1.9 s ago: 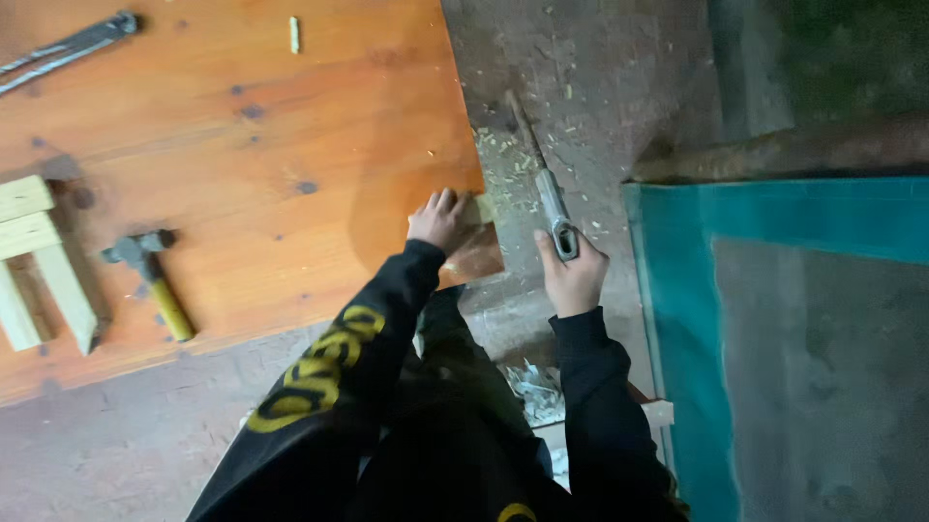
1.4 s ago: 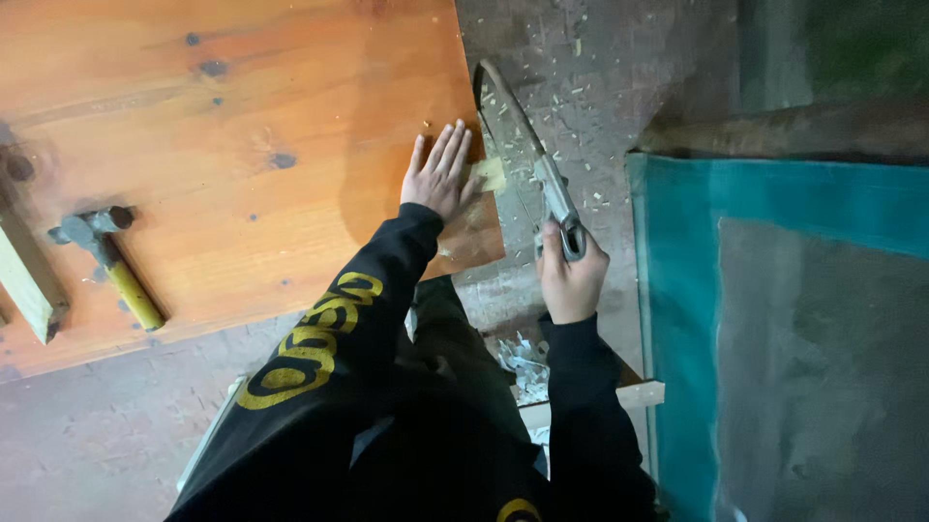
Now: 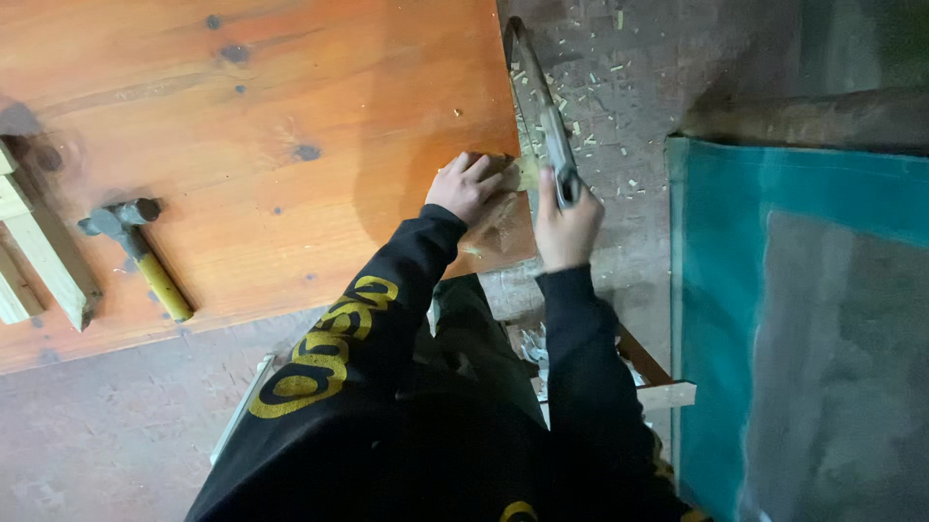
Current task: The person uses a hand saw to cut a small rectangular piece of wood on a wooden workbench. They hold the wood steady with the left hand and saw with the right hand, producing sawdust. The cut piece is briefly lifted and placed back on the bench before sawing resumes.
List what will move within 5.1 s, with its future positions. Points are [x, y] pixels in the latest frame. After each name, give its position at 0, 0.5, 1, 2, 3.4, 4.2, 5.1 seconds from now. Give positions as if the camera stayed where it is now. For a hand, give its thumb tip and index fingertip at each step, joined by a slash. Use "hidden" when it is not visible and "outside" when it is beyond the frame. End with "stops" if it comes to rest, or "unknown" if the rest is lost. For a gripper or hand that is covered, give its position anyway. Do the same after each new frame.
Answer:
hacksaw with gray handle: [549, 113] [577, 159] [531, 86] [557, 137] [558, 116] [560, 129] [563, 134]
right hand: [548, 174]/[543, 190] [583, 231]/[579, 261] [535, 147]/[533, 165] [558, 205]/[556, 232] [562, 173]/[558, 204] [563, 193]/[563, 224] [557, 198]/[555, 224]

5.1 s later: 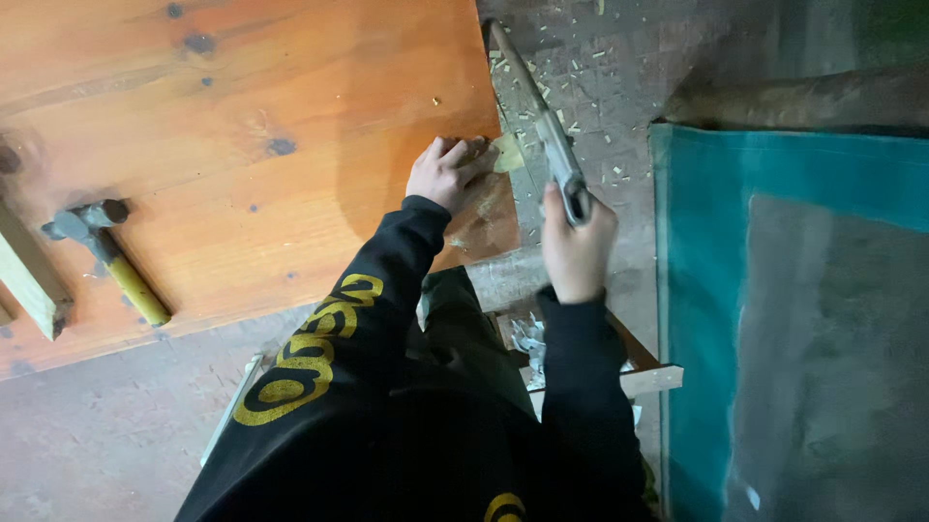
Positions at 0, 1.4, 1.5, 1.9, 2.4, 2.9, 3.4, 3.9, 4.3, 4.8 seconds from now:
hacksaw with gray handle: [547, 122] [544, 117] [527, 93] [532, 100] [525, 87] [532, 95] [548, 115] [521, 89] [522, 84] [544, 118]
right hand: [542, 188]/[541, 215] [545, 187]/[544, 213] [517, 159]/[534, 170] [534, 167]/[539, 191] [528, 151]/[523, 173] [532, 170]/[539, 176] [554, 186]/[548, 207] [527, 142]/[525, 161] [522, 157]/[520, 176] [543, 191]/[545, 215]

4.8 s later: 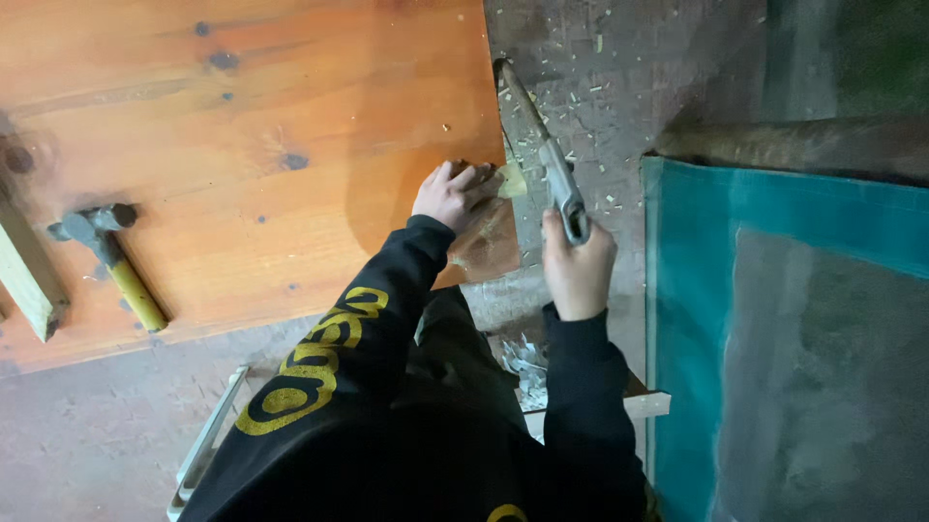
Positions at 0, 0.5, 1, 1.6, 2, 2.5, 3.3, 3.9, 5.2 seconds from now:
hacksaw with gray handle: [550, 149] [532, 116] [523, 105] [535, 112] [530, 115] [550, 114] [542, 142] [545, 125] [553, 155]
small rectangular wood block: [491, 184] [490, 182] [488, 185] [489, 184] [470, 184] stops
left hand: [490, 197]/[480, 194] [492, 186]/[485, 189] [490, 197]/[489, 191] [499, 188]/[491, 183] [502, 154]/[483, 112] [495, 165]/[495, 156] [492, 169]/[490, 162] [487, 169]/[488, 158] [485, 169]/[483, 155]
right hand: [547, 217]/[548, 240] [536, 166]/[528, 187] [522, 159]/[524, 171] [531, 173]/[528, 193] [526, 175]/[525, 200] [539, 159]/[540, 180] [541, 206]/[535, 230] [543, 179]/[542, 198] [554, 222]/[545, 251]

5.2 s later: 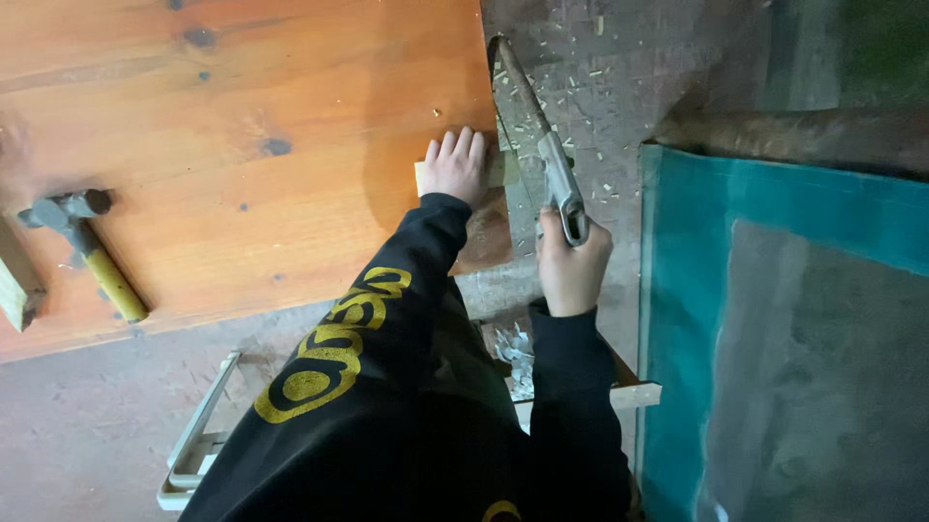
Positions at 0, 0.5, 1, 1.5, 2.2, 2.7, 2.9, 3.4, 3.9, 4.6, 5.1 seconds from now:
hacksaw with gray handle: [549, 142] [543, 118] [526, 90] [561, 105] [532, 100] [542, 123] [525, 88] [542, 125] [551, 139] stops
right hand: [547, 213]/[538, 243] [542, 190]/[534, 207] [530, 153]/[527, 173] [542, 150]/[545, 179] [529, 162]/[522, 177] [537, 194]/[527, 211] [522, 151]/[513, 162] [537, 203]/[533, 215] [547, 220]/[539, 241] stops

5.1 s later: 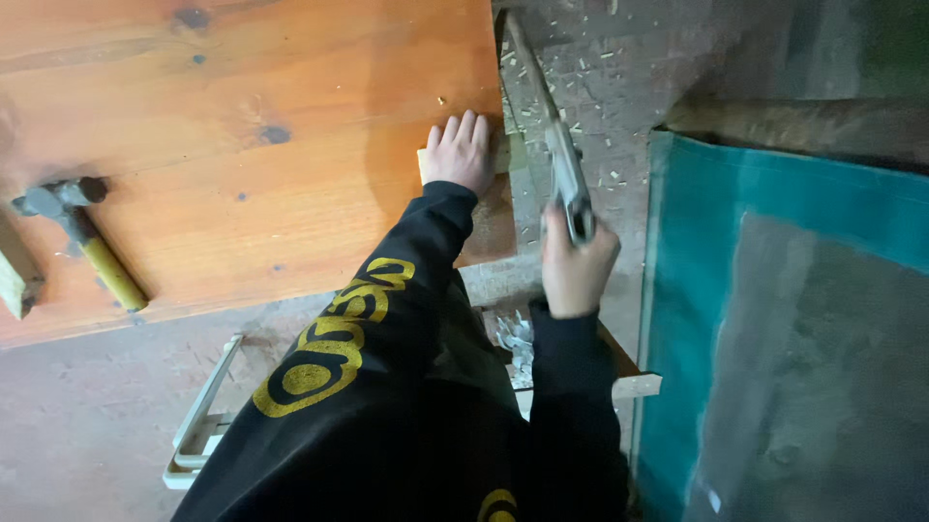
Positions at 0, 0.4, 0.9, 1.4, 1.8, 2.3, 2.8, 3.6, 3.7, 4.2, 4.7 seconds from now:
hacksaw with gray handle: [556, 129] [545, 87] [530, 75] [545, 104] [544, 116] [540, 94] [533, 78] [554, 113] [559, 123] [558, 120] [539, 93]
right hand: [551, 213]/[545, 237] [540, 157]/[538, 165] [534, 138]/[525, 160] [543, 179]/[537, 194] [546, 191]/[542, 218] [536, 169]/[535, 193] [533, 139]/[523, 157] [551, 193]/[540, 214] [554, 206]/[543, 225] [555, 205]/[547, 224] [536, 165]/[537, 187]

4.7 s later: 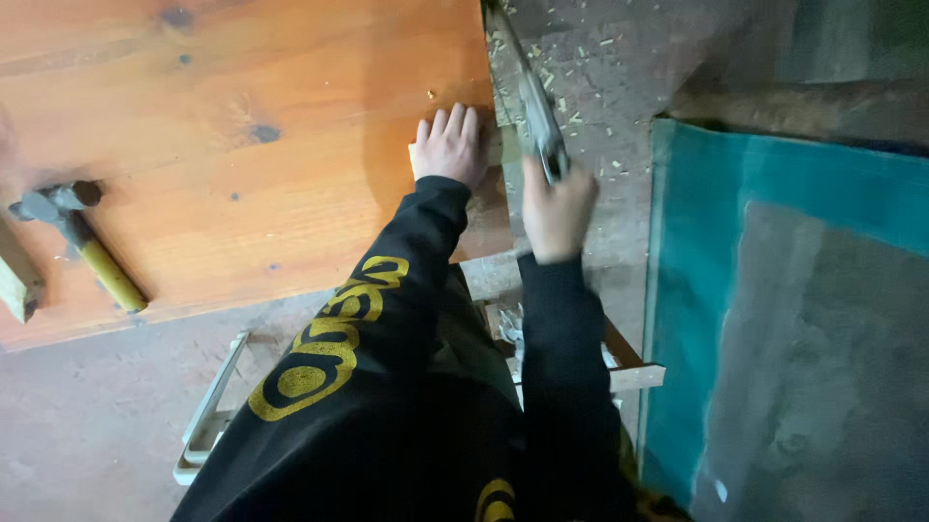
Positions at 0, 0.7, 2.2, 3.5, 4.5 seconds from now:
hacksaw with gray handle: [531, 87] [554, 115] [519, 62] [544, 109] [517, 61]
right hand: [530, 162]/[531, 183] [548, 198]/[540, 223] [521, 131]/[511, 144] [542, 191]/[536, 217] [522, 126]/[511, 146]

